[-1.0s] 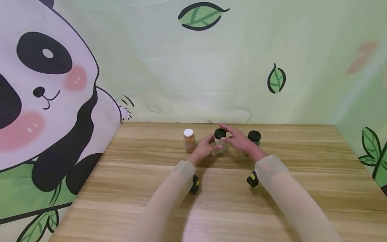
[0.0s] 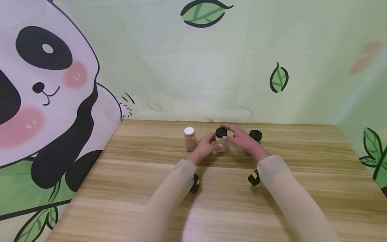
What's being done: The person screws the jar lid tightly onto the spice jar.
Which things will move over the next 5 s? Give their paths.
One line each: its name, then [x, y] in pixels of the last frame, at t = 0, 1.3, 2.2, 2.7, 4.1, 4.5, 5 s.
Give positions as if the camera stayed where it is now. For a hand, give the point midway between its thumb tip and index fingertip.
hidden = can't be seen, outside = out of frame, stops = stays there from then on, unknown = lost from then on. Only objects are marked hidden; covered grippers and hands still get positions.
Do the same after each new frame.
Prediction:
right hand: [217, 129] [213, 131] [216, 129] [216, 131] [220, 132] [228, 149] [230, 152]

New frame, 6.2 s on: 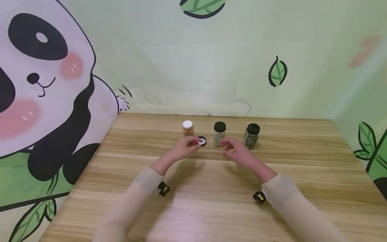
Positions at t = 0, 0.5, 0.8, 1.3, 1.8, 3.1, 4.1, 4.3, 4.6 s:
black jar lid: [201, 141] [201, 141] [201, 141] [200, 141] [199, 141] [200, 136] [194, 122] [191, 122] [188, 123]
left hand: [198, 142] [178, 138] [178, 129] [184, 128] [187, 128] stops
right hand: [216, 145] [201, 141] [198, 140] [196, 138] [197, 138] [197, 133] [190, 120] [188, 120] [185, 120]

